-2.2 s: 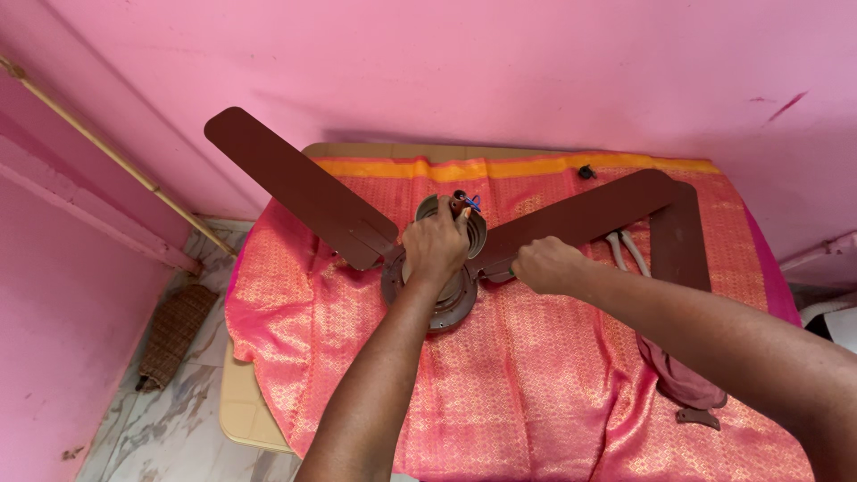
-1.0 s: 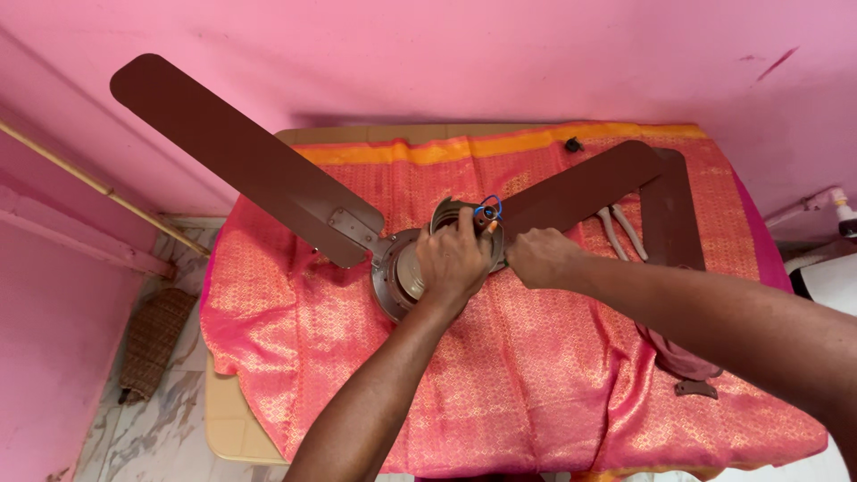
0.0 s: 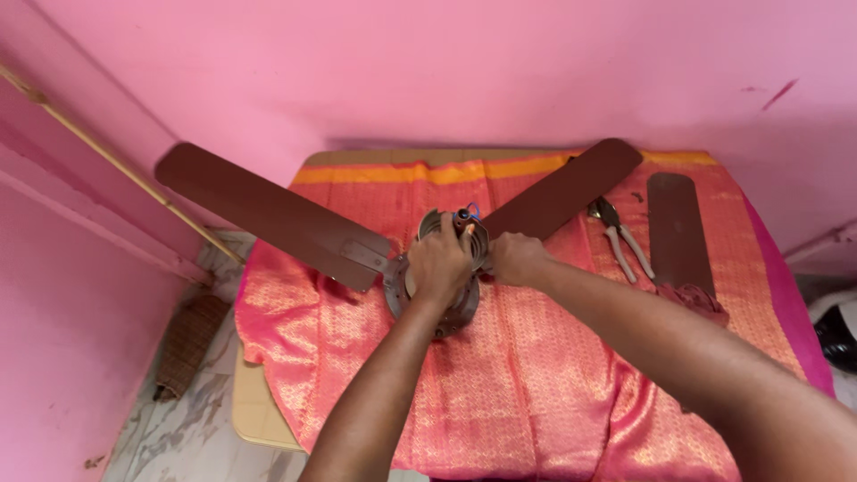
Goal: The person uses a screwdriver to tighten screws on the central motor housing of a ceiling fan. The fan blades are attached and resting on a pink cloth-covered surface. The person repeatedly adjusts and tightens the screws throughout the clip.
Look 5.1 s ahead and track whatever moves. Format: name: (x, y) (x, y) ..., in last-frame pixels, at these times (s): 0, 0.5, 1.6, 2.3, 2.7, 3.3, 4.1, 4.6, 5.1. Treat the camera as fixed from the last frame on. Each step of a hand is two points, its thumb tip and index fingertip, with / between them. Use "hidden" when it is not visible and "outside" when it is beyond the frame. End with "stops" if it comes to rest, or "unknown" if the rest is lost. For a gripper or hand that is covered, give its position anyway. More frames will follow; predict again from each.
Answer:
brown ceiling fan: (433, 281) (440, 283) (445, 282) (465, 276) (462, 273) stops
left hand: (468, 228)/(448, 219) (449, 239)/(417, 214) (496, 232)/(502, 225) (474, 179)/(477, 199) (464, 172)/(462, 203) (481, 168)/(474, 199) (474, 166)/(467, 197) (478, 167)/(471, 198) (482, 173)/(474, 201)
right hand: (490, 278)/(501, 264) (506, 269)/(505, 256) (485, 251)/(479, 215) (500, 237)/(493, 248) (495, 228)/(496, 236) (501, 225)/(500, 235) (508, 239)/(503, 245) (509, 211)/(506, 218) (502, 212)/(499, 224)

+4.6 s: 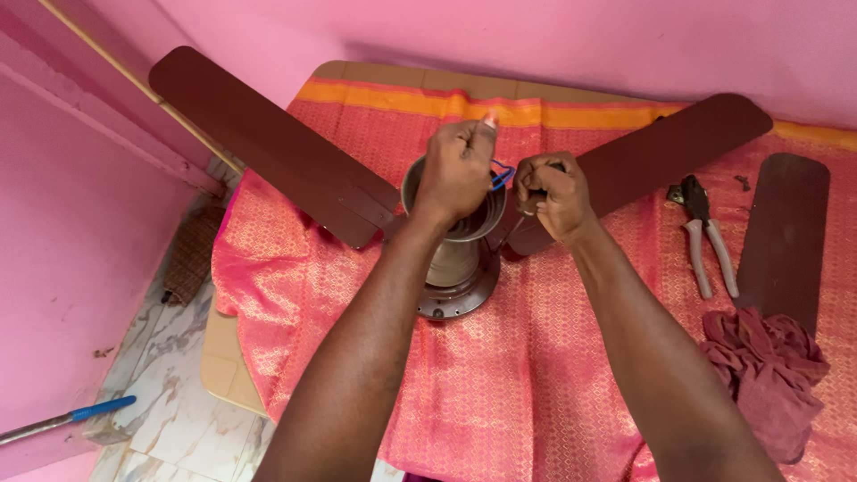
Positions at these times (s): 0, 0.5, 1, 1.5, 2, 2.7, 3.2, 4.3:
right hand: (532, 184)/(525, 194) (522, 184)/(514, 201) (520, 184)/(511, 202) (523, 183)/(511, 194) (520, 202)/(517, 179) (540, 156)/(538, 192) (537, 157)/(535, 194) (535, 167)/(537, 204)

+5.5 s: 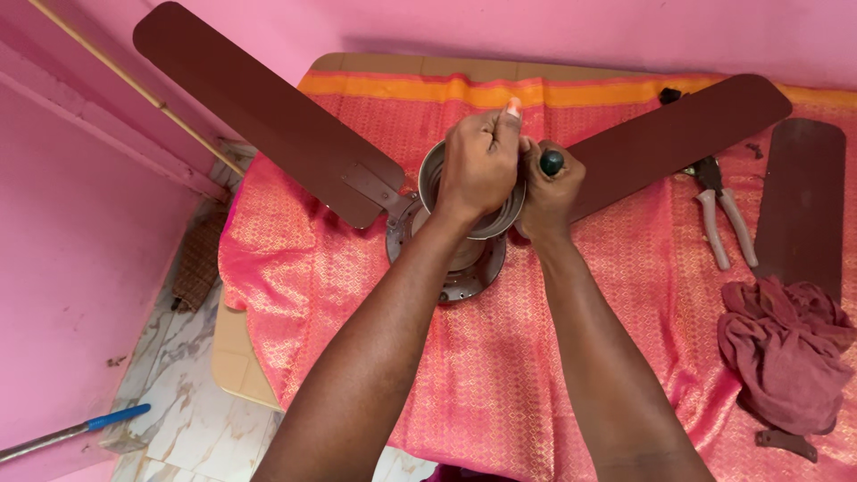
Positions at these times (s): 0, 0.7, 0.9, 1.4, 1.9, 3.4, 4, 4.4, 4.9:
brown ceiling fan: (454, 244) (452, 247) (454, 249) (451, 244) (449, 245) (437, 254) (406, 284) (342, 293) (271, 331)
green-handled screwdriver: (541, 182) (553, 205) (540, 202) (538, 181) (536, 191) (589, 311) stops
left hand: (514, 103)/(508, 147) (508, 103)/(492, 145) (512, 104)/(495, 148) (508, 104)/(493, 149) (501, 108)/(487, 148) (483, 140)/(460, 180) (430, 151)/(420, 201) (330, 98)/(326, 182) (127, 111)/(159, 195)
right hand: (527, 140)/(531, 172) (550, 162)/(554, 192) (531, 166)/(542, 194) (521, 146)/(526, 178) (525, 145)/(525, 181) (463, 273)/(462, 217) (397, 267)/(415, 231) (330, 264)/(347, 228) (245, 307)/(242, 275)

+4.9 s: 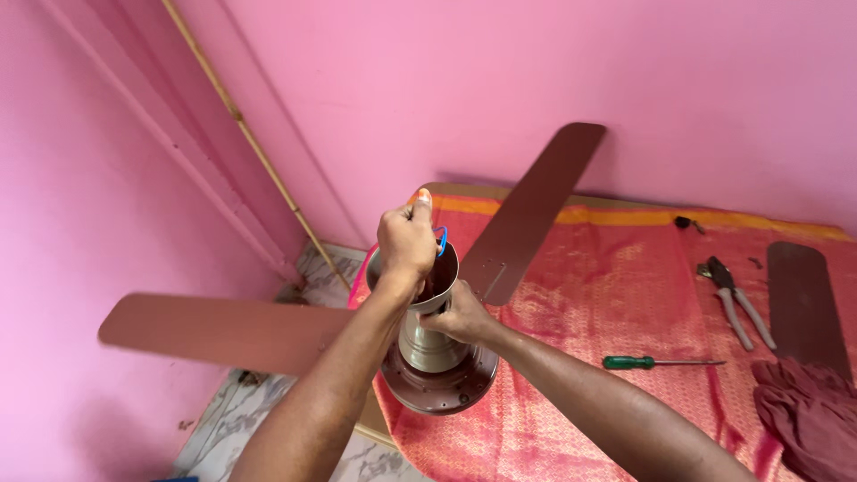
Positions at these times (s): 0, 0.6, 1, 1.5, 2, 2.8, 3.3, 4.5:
brown ceiling fan: (433, 343) (422, 366) (435, 354) (498, 337) (507, 328) (526, 317) (500, 310) (501, 316)
crumpled maroon rag: (810, 419) (810, 419) (810, 419) (810, 419) (810, 419) (810, 419) (810, 419) (641, 322)
left hand: (424, 189)/(426, 232) (377, 243)/(393, 282) (386, 240)/(407, 273) (470, 235)/(485, 258) (508, 223)/(501, 247) (563, 242)/(550, 238) (655, 331)/(656, 301) (547, 357)/(538, 337)
right hand: (423, 320)/(419, 299) (411, 352)/(395, 328) (430, 339)/(413, 319) (489, 321)/(476, 288) (510, 311)/(497, 291) (574, 295)/(562, 281) (693, 356)/(700, 333) (599, 294)/(600, 292)

